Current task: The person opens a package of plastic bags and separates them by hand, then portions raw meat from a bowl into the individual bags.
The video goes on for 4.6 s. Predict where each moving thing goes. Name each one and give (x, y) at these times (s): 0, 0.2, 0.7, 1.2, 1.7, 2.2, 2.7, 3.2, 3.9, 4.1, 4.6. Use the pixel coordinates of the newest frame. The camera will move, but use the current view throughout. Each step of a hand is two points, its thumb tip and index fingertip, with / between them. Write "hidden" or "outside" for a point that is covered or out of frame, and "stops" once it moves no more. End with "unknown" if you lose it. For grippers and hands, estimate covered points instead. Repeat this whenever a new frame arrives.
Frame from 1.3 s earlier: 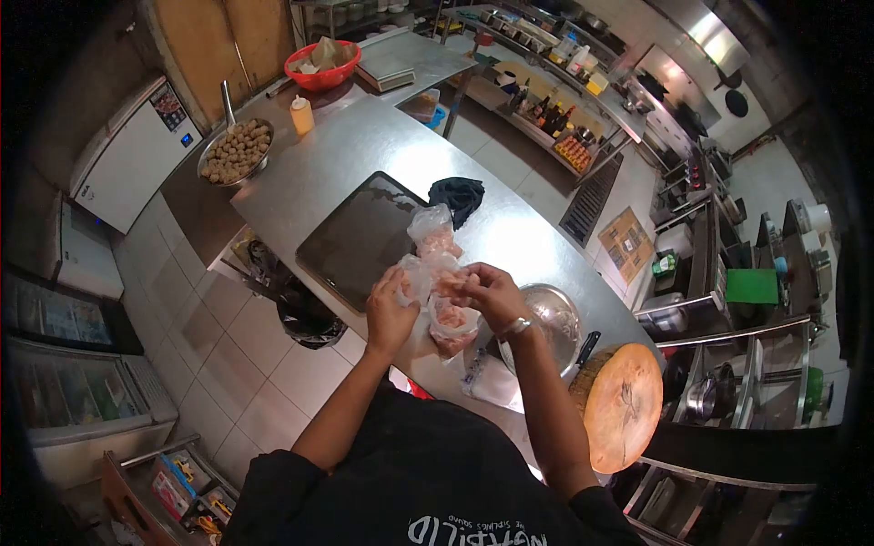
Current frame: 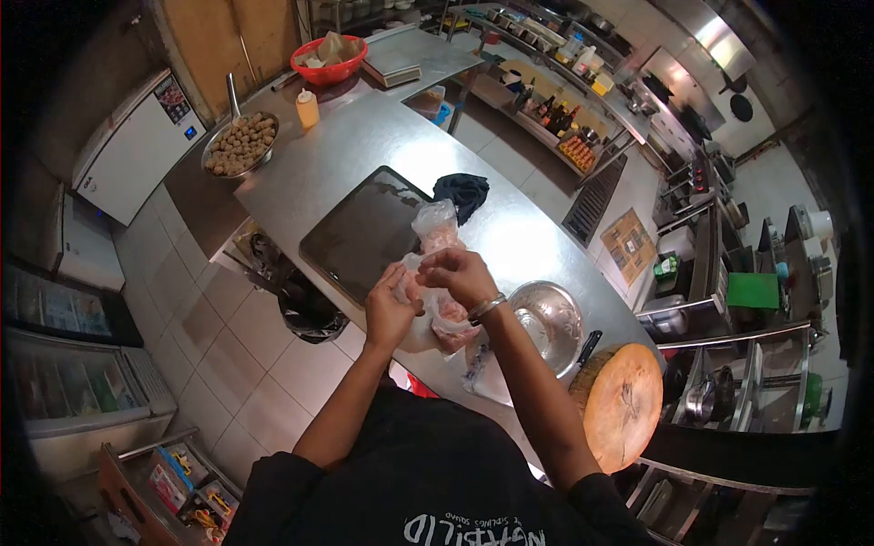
small clear plastic bag of raw meat: (408, 284) (410, 283) (405, 271) (405, 271) (405, 271) (385, 260) (403, 277) (417, 279) (414, 283) stops
left hand: (415, 298)/(401, 263) (415, 297)/(402, 262) (390, 261)/(381, 245) (455, 272)/(435, 258) (447, 290)/(448, 284) (407, 276)/(397, 260) (401, 276)/(404, 256) (416, 276)/(424, 253) (408, 276)/(423, 253) (403, 277)/(420, 253) (398, 280)/(416, 254)
right hand: (429, 272)/(425, 264) (464, 264)/(461, 257) (459, 302)/(456, 295) (457, 318)/(457, 315) (468, 270)/(462, 263) (441, 271)/(451, 267) (453, 269)/(459, 266) (432, 262)/(432, 258) (421, 268)/(422, 259) stops

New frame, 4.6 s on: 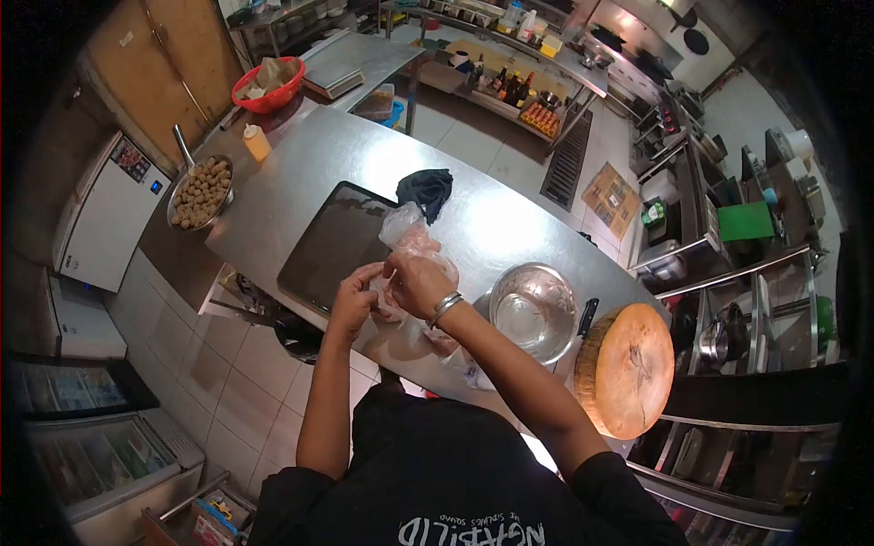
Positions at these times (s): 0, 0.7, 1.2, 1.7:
small clear plastic bag of raw meat: (386, 300) (390, 290) (399, 286) (399, 286)
left hand: (374, 297)/(387, 267) (382, 308)/(366, 247) (444, 338)/(439, 309) (522, 372)/(514, 366)
right hand: (397, 281)/(392, 271) (401, 273)/(395, 259) (635, 363)/(638, 352) (621, 449)/(621, 440)

